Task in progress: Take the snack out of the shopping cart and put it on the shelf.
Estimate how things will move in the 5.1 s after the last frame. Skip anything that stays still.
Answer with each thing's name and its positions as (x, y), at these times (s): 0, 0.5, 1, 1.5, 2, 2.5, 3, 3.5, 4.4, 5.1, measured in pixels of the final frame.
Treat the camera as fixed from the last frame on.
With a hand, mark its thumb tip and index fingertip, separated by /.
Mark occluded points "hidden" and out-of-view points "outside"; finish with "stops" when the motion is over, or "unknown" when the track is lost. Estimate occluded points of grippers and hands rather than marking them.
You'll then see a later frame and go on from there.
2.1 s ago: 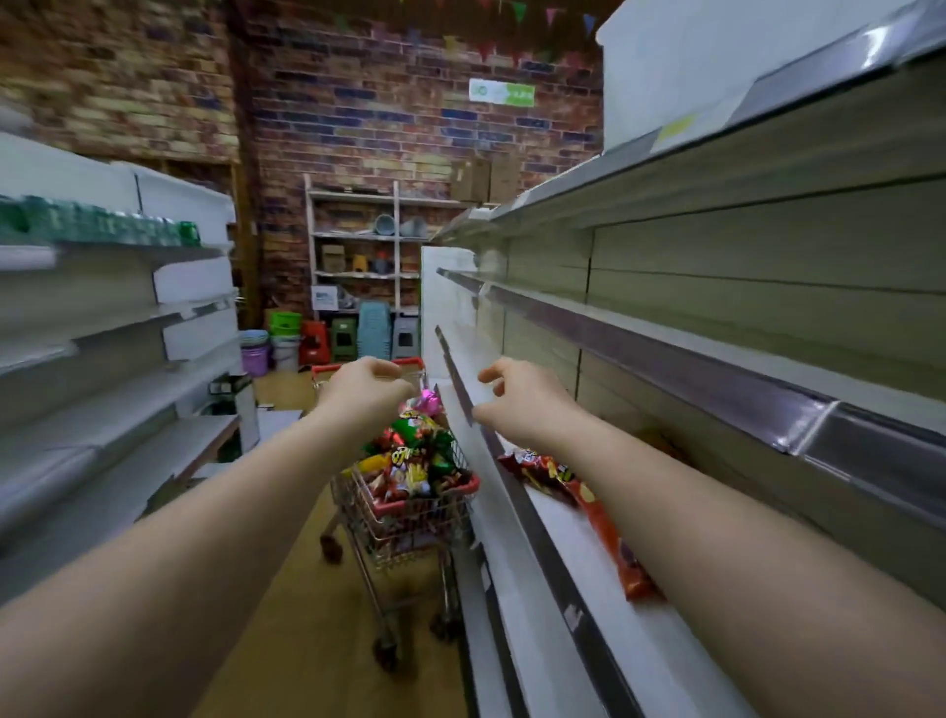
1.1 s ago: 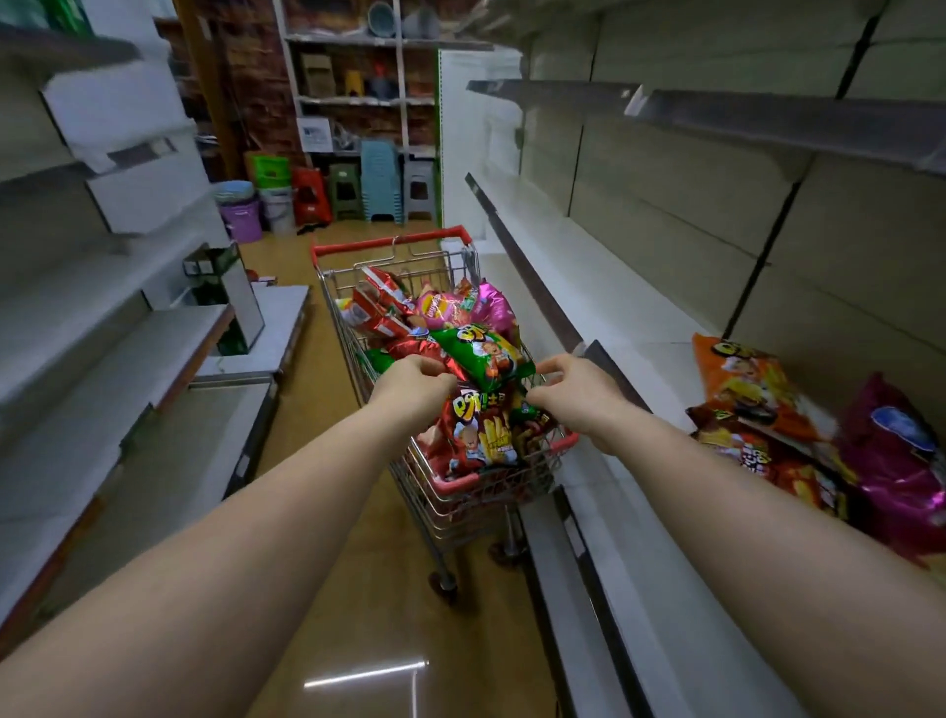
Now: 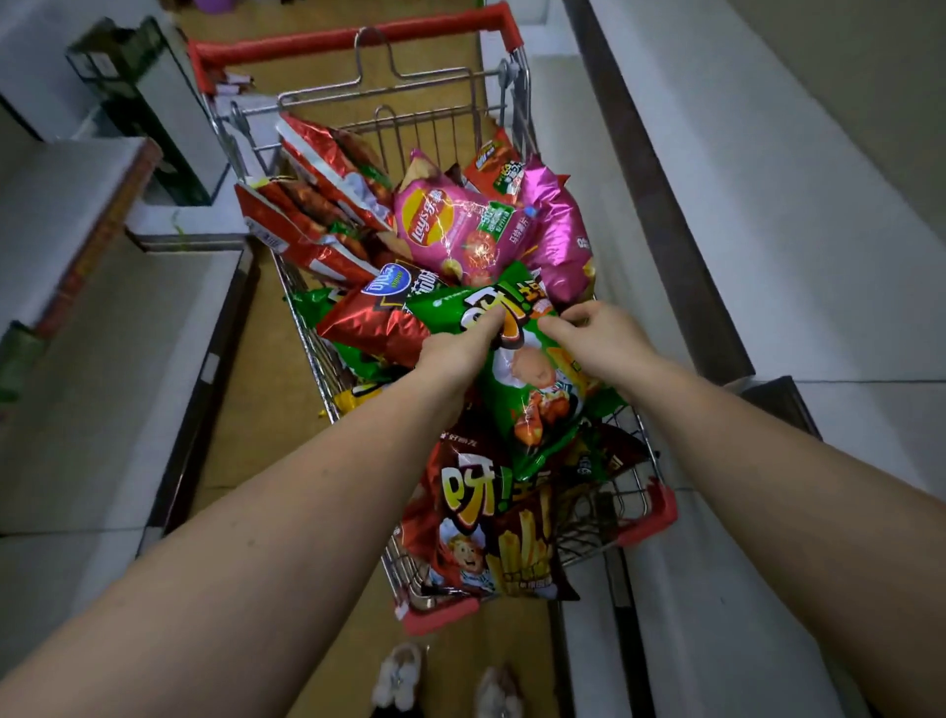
green Orion potato stick bag: (510, 363) (498, 325) (387, 463) (365, 506) (360, 489) (341, 355) hidden hidden hidden hidden
dark red Orion potato stick bag: (492, 518) (492, 518) (492, 518) (497, 504) (500, 489) (577, 366) hidden hidden hidden hidden
left hand: (505, 302)/(458, 345) (515, 269)/(437, 284) (400, 448)/(344, 381) (388, 505)/(321, 427) (376, 489)/(308, 406) (375, 349)/(274, 201) unknown
right hand: (534, 312)/(556, 314) (546, 254)/(544, 284) (498, 451)/(509, 425) (469, 489)/(550, 464) (478, 478)/(541, 458) (539, 340)/(654, 339) unknown

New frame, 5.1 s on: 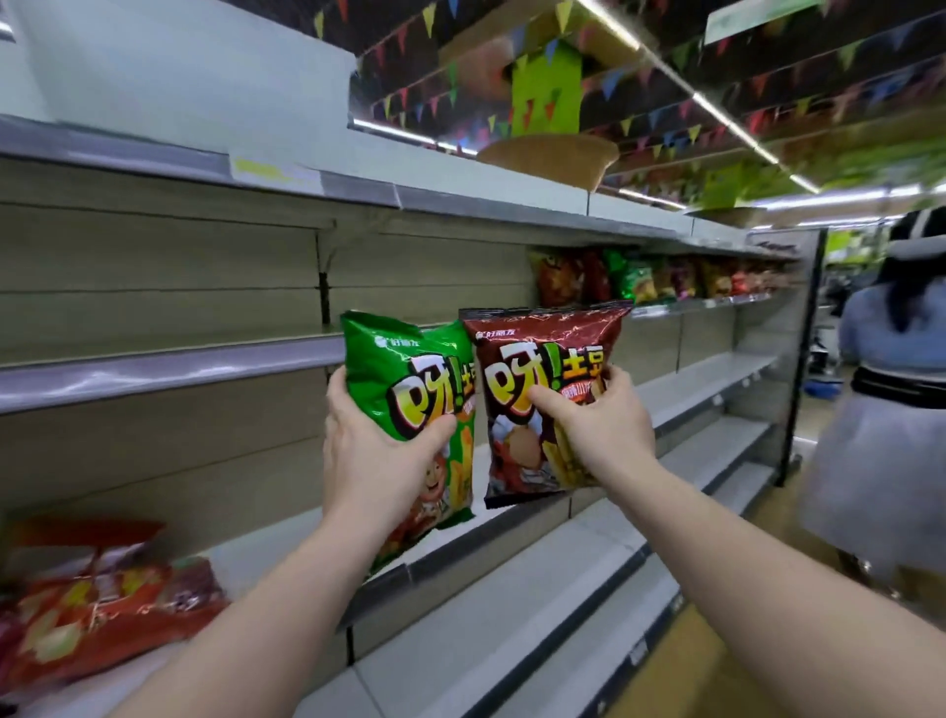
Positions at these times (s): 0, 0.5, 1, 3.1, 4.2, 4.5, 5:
green Orion potato stick bag: (418, 429) (525, 360) (568, 314) (625, 278) (623, 280) (626, 276) hidden
dark red Orion potato stick bag: (542, 403) (617, 353) (647, 319) (599, 283) hidden hidden hidden
left hand: (452, 409)/(352, 352) (550, 345)/(478, 305) (586, 302)/(536, 274) (618, 263)/(600, 276) (609, 261)/(573, 268) (587, 268)/(569, 260) (528, 293)/(515, 282)
right hand: (531, 379)/(589, 358) (608, 332)/(641, 332) (641, 295)/(667, 300) (599, 256)/(596, 257) (628, 271)/(621, 258) (610, 275)/(599, 265) (565, 293)/(549, 284)

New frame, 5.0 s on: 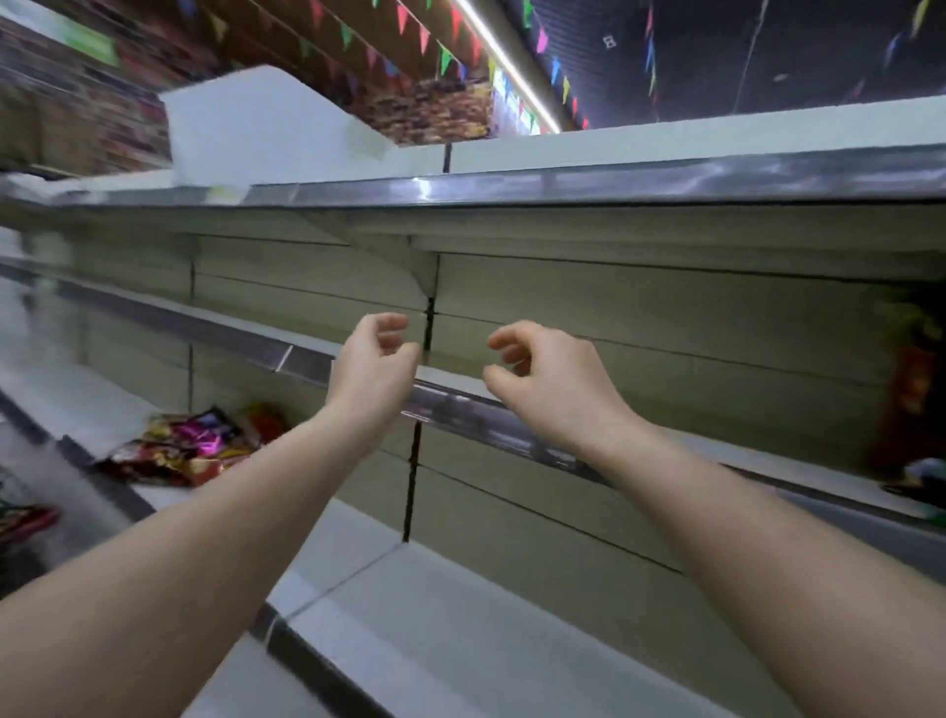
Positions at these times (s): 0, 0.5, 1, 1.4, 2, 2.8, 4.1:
left hand: (409, 337)/(405, 312) (119, 339)/(120, 323) (8, 410)/(2, 403) outside outside outside outside
right hand: (485, 357)/(477, 332) (181, 355)/(187, 330) (79, 399)/(82, 385) outside outside outside outside

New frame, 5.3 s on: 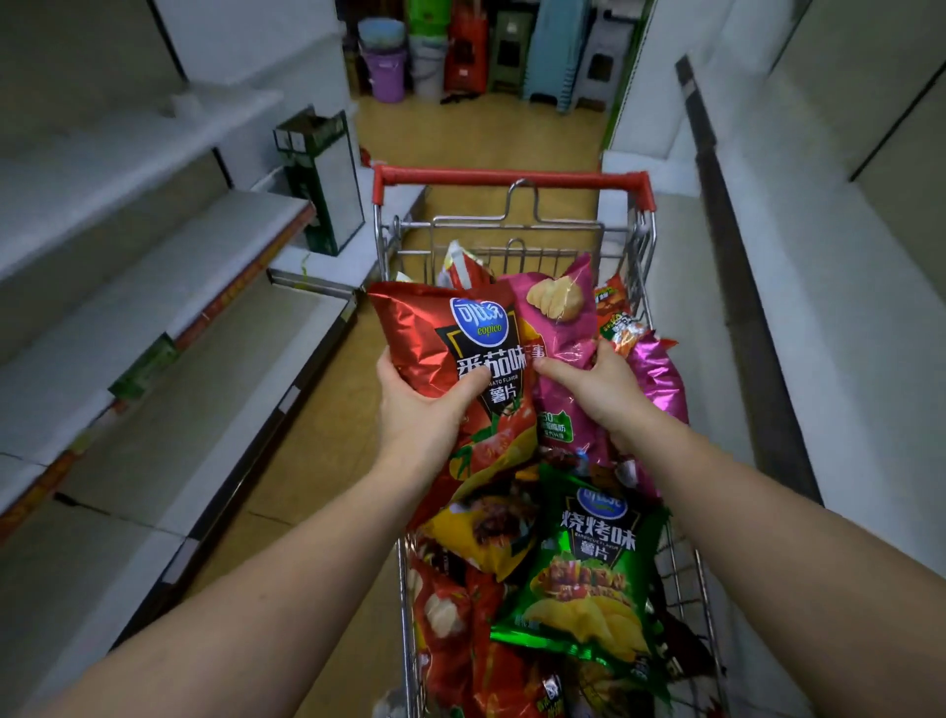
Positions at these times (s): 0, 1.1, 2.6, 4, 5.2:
red Copico tomato chip bag: (466, 388) outside hidden hidden hidden
pink Lay's chip bag: (562, 363) outside hidden hidden hidden
left hand: (488, 366)/(407, 338) outside unknown
right hand: (531, 358)/(559, 341) outside unknown

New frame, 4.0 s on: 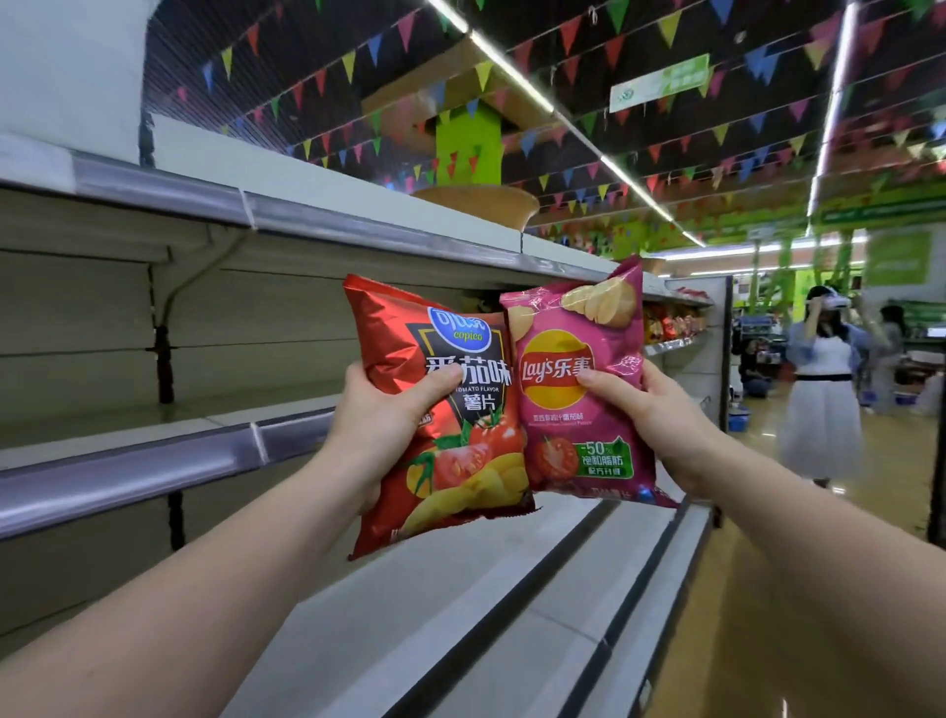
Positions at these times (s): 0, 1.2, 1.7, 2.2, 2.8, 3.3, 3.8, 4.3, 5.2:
red Copico tomato chip bag: (448, 417) (534, 334) (552, 324) (567, 316) (529, 322) (509, 322) (513, 326) (526, 319) hidden
pink Lay's chip bag: (581, 388) (551, 340) (492, 334) (458, 329) hidden hidden hidden hidden hidden
left hand: (474, 368)/(415, 356) (525, 305)/(507, 323) unknown
right hand: (574, 373)/(581, 360) (547, 318)/(544, 332) (484, 313)/(480, 329) (462, 316)/(454, 319) (514, 302)/(503, 294) (527, 331)/(515, 317) (528, 330)/(515, 321) (494, 335)/(477, 330) (272, 483)/(216, 487)

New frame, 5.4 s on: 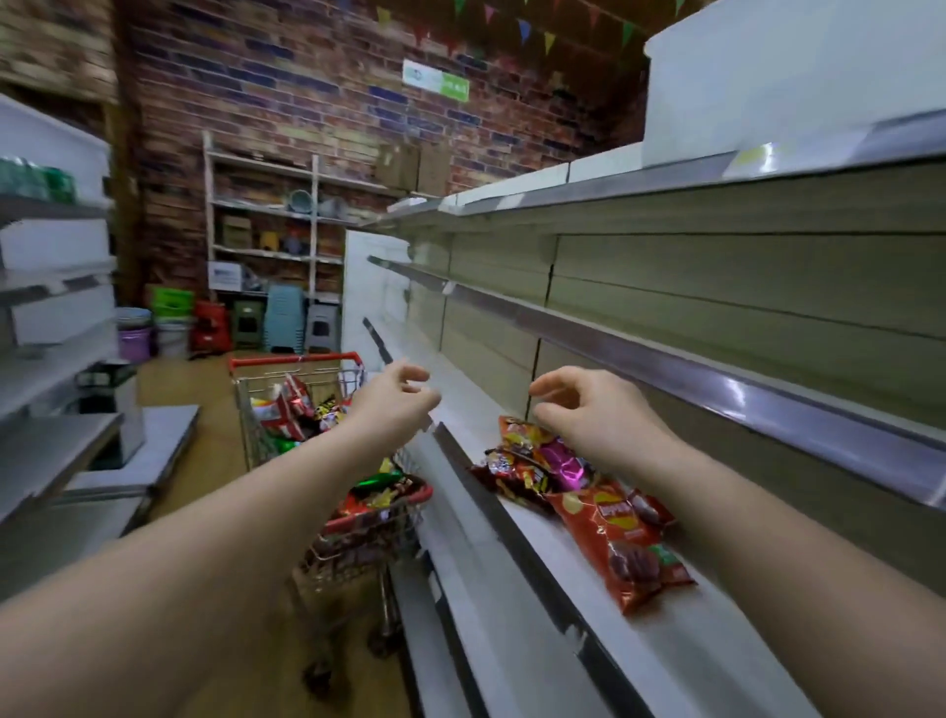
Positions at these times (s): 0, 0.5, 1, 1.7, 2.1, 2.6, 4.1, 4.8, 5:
orange and white Orion snack bag: (299, 403) (299, 403) (299, 403) (299, 403) (299, 403) (294, 398) (325, 407) (319, 423) (308, 421)
shiny magenta Copico chip bag: (373, 413) (373, 413) (373, 413) (373, 413) (373, 413) (373, 413) (373, 413) (358, 426) (352, 426)
left hand: (437, 386)/(430, 373) (348, 431)/(341, 426) (317, 431)/(313, 430) (293, 397)/(289, 399) (296, 378)/(288, 380) (299, 376)/(292, 380) (331, 393)/(316, 398) (327, 408)/(305, 409) (321, 406)/(296, 410)
right hand: (534, 399)/(519, 384) (406, 438)/(403, 430) (348, 430)/(348, 429) (317, 399)/(317, 401) (312, 388)/(313, 389) (292, 398)/(301, 392) (380, 395)/(385, 391) (357, 416)/(370, 412) (354, 416)/(360, 414)

